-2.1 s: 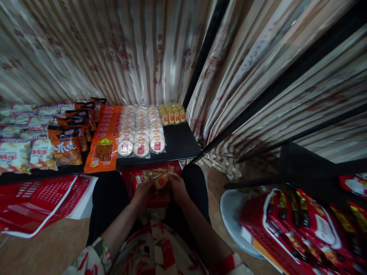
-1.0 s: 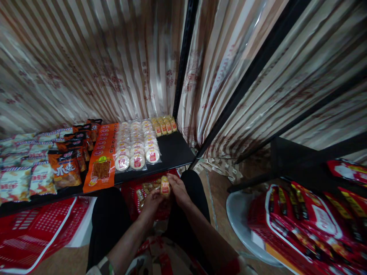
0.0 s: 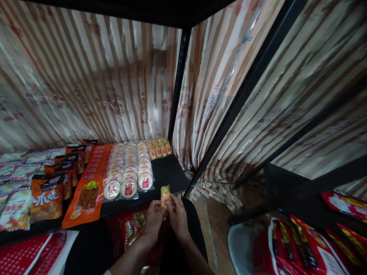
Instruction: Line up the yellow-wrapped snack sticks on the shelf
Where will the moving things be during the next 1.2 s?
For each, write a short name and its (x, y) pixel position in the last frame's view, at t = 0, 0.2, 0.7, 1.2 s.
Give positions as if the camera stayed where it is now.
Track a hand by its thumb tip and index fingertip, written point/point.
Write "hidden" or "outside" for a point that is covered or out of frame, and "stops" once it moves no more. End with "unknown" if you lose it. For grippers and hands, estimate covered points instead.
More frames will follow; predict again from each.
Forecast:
yellow-wrapped snack stick: (165, 197) (166, 194) (165, 188) (165, 183)
left hand: (166, 206)/(164, 205) (166, 203)/(166, 201) (164, 196)/(166, 197) (165, 190)/(167, 192)
right hand: (170, 201)/(168, 195) (170, 197)/(170, 190) (167, 194)/(168, 187) (167, 189)/(168, 183)

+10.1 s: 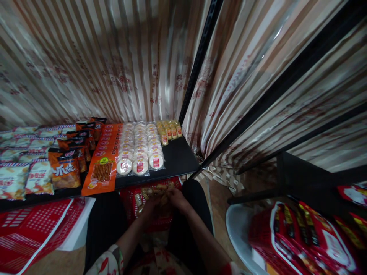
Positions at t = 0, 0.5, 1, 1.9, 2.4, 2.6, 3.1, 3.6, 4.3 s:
yellow-wrapped snack stick: (165, 196) (170, 195) (173, 193) (178, 187) (177, 185) (175, 182) (174, 178) (172, 178) (175, 175)
left hand: (163, 199)/(165, 195) (167, 199)/(166, 193) (172, 199)/(168, 192) (174, 198)/(174, 189) (173, 192)/(174, 185) (172, 188)/(172, 183) (169, 177)/(168, 174) (166, 177)/(167, 168) (171, 180)/(170, 176)
right hand: (167, 193)/(166, 195) (172, 188)/(174, 190) (181, 185)/(181, 186) (185, 178)/(183, 178) (185, 178)/(184, 175) (183, 177)/(183, 174) (180, 179)/(182, 177) (175, 185)/(178, 182) (182, 172)/(184, 172)

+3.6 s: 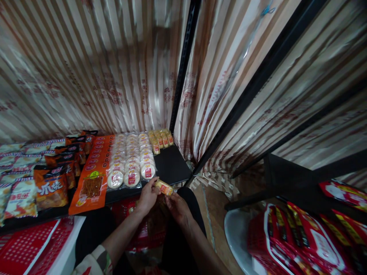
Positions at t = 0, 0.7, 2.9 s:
yellow-wrapped snack stick: (164, 188) (167, 184) (166, 150)
left hand: (158, 187)/(159, 178) (163, 190)/(162, 186) (166, 154)/(168, 155)
right hand: (167, 195)/(169, 191) (173, 181)/(175, 181) (169, 156)/(168, 152)

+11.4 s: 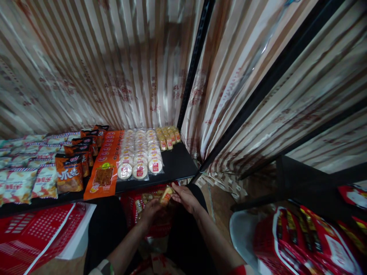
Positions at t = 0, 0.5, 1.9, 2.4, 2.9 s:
yellow-wrapped snack stick: (167, 196) (167, 194) (170, 188) (173, 182) (178, 170)
left hand: (164, 204)/(163, 202) (164, 199)/(163, 199) (165, 179)/(165, 180) (170, 173)/(171, 173) (174, 163)/(175, 164)

